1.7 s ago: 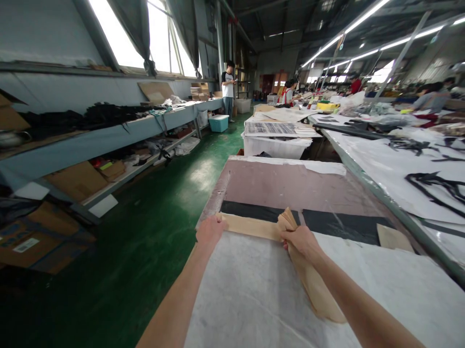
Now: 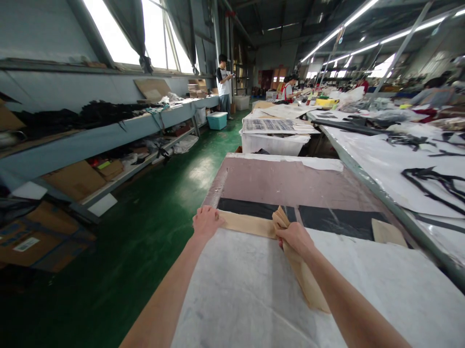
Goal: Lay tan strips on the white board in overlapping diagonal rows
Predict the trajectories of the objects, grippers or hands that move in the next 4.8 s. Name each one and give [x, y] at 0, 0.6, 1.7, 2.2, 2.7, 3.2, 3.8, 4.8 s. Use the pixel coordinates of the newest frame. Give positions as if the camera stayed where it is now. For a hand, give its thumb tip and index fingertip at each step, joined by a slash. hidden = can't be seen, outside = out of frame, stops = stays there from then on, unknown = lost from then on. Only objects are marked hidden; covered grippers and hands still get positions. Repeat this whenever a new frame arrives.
bundle of tan strips: [298, 257] [296, 256] [294, 254] [363, 275] [372, 299] [365, 298] [362, 310] [312, 285]
tan strip: hidden hidden hidden hidden hidden [349, 272] [292, 258] [255, 256]
left hand: [222, 218]/[218, 216] [223, 216]/[223, 214] [269, 252]/[263, 232] [269, 244]/[262, 229] [303, 246]/[302, 248] [338, 269]/[318, 271] [253, 234]/[245, 239] [242, 232]/[240, 232]
right hand: [279, 234]/[281, 244] [279, 234]/[282, 243] [280, 233]/[284, 229] [342, 246]/[343, 250] [357, 285]/[342, 286] [339, 295]/[328, 287] [339, 302]/[331, 296] [296, 300]/[296, 296]

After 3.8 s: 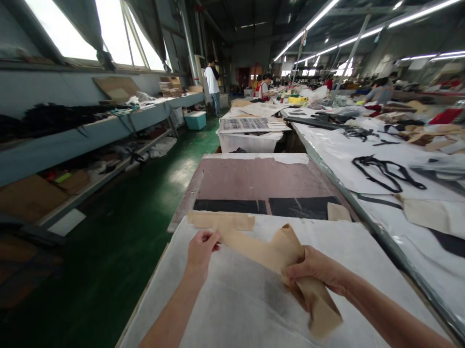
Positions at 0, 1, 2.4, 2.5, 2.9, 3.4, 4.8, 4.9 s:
bundle of tan strips: [304, 278] [269, 267] [266, 247] [265, 247] [263, 247] [263, 247] [290, 278] [290, 281]
tan strip: [252, 247] [218, 251] [230, 228] stops
left hand: [221, 232]/[215, 237] [205, 231]/[206, 231] [201, 229]/[202, 235] [201, 230]/[201, 236] [203, 227]/[200, 236] [203, 228]/[201, 234] [269, 250]/[263, 250] [264, 248]/[256, 253]
right hand: [287, 276]/[284, 273] [256, 282]/[257, 279] [258, 225]/[260, 225] [258, 225]/[261, 224] [257, 223]/[263, 223] [257, 225]/[262, 222] [268, 271]/[269, 269] [270, 277]/[269, 270]

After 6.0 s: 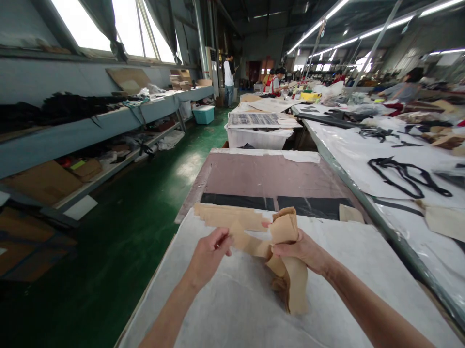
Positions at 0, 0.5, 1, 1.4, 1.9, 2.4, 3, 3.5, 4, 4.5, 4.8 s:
bundle of tan strips: [290, 258] [308, 284] [291, 250] [286, 248] [284, 248] [282, 247] [307, 254] [330, 278] [335, 304] [337, 302] [319, 282]
tan strip: [254, 246] [254, 264] [246, 230] stops
tan strip: hidden hidden hidden hidden hidden hidden hidden hidden [308, 273] [273, 258] [256, 233]
left hand: [233, 238]/[233, 243] [215, 236]/[215, 244] [218, 229]/[217, 233] [217, 227]/[216, 234] [218, 227]/[216, 233] [217, 226]/[215, 231] [222, 238]/[228, 232] [309, 273]/[302, 256] [297, 257]/[287, 261] [238, 241]/[234, 241] [225, 230]/[224, 236]
right hand: [274, 250]/[265, 226] [300, 305]/[294, 295] [279, 228]/[280, 231] [277, 226]/[279, 225] [277, 226]/[280, 224] [277, 226]/[278, 223] [290, 229]/[293, 234] [313, 282]/[306, 266] [323, 320]/[309, 297] [317, 290]/[316, 291] [292, 244]/[294, 253]

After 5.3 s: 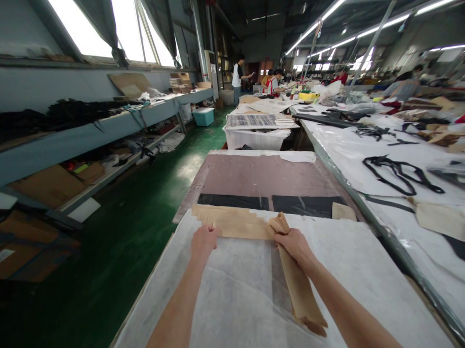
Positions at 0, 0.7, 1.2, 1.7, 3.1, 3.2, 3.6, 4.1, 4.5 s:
bundle of tan strips: [294, 271] [293, 267] [300, 271] [344, 311] [292, 257] [292, 257] [291, 257] [285, 249] [280, 250]
left hand: [217, 230]/[216, 238] [217, 229]/[215, 233] [226, 233]/[230, 234] [269, 245]/[262, 230] [237, 242]/[238, 232] [237, 242]/[238, 233] [234, 239]/[236, 231] [234, 235]/[238, 227] [241, 245]/[240, 231]
right hand: [276, 238]/[278, 243] [275, 236]/[280, 237] [280, 236]/[287, 241] [329, 264]/[331, 278] [278, 230]/[281, 228] [278, 230]/[281, 229] [277, 230]/[278, 232] [281, 233]/[282, 235] [281, 231]/[283, 229]

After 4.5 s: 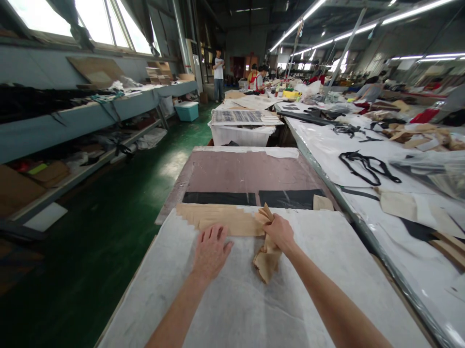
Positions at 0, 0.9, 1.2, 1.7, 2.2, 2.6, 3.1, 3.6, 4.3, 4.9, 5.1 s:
bundle of tan strips: [267, 244] [322, 299] [326, 312] [326, 338] [306, 282] [302, 307] [304, 281] [281, 264] [277, 262] [295, 267] [309, 280]
tan strip: hidden hidden [305, 272] [276, 290] [242, 243] [269, 270] [250, 251] [239, 236] stops
left hand: [230, 242]/[229, 228] [255, 247]/[252, 239] [310, 278]/[296, 280] [244, 256]/[238, 265] [220, 239]/[217, 241] [266, 275]/[263, 282] [219, 246]/[218, 251] [212, 236]/[212, 242] [214, 235]/[212, 241] [215, 239]/[221, 238] [228, 242]/[233, 243]
right hand: [268, 226]/[270, 223] [310, 286]/[303, 281] [311, 301]/[300, 283] outside/[304, 332] [288, 254]/[290, 257] [293, 327]/[272, 288] [286, 254]/[290, 261] [269, 234]/[270, 229] [271, 234]/[274, 230] [281, 238]/[285, 235] [296, 254]/[289, 256]

